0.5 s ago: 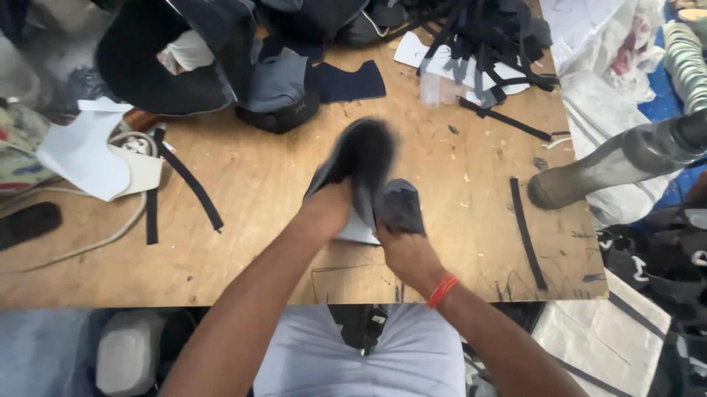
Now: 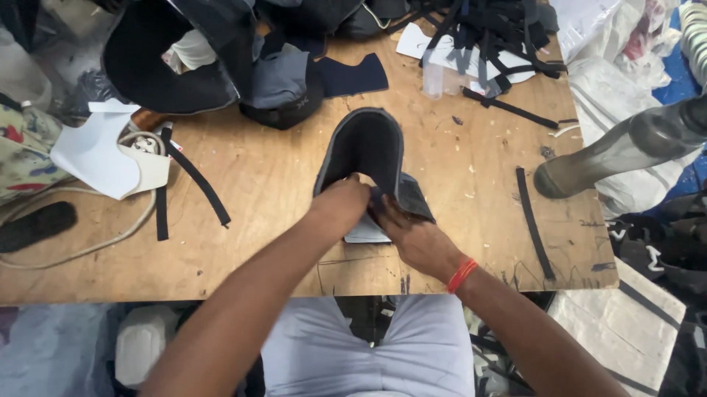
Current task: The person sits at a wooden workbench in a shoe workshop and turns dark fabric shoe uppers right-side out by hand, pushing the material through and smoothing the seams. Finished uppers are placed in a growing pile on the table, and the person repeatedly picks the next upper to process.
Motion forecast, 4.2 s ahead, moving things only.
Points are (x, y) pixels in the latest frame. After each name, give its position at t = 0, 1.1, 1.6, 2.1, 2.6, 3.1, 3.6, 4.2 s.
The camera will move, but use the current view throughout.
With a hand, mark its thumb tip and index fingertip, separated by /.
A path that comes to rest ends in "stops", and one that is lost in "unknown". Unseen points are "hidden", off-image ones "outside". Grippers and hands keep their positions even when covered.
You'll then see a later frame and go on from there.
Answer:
black and grey fabric shoe upper: (368, 163) (362, 191) (382, 221) (386, 197) (357, 189) (316, 202) (319, 208) (332, 207)
left hand: (357, 199)/(364, 197) (360, 197)/(366, 184) (378, 230)/(378, 206) (374, 230)/(378, 208) (367, 217)/(369, 207) (322, 208)/(327, 188) (336, 210)/(343, 198) (347, 202)/(353, 184)
right hand: (395, 235)/(376, 211) (379, 222)/(371, 203) (401, 223)/(383, 204) (409, 204)/(390, 190) (353, 232)/(350, 203) (355, 216)/(347, 200) (365, 221)/(354, 202) (364, 224)/(366, 221)

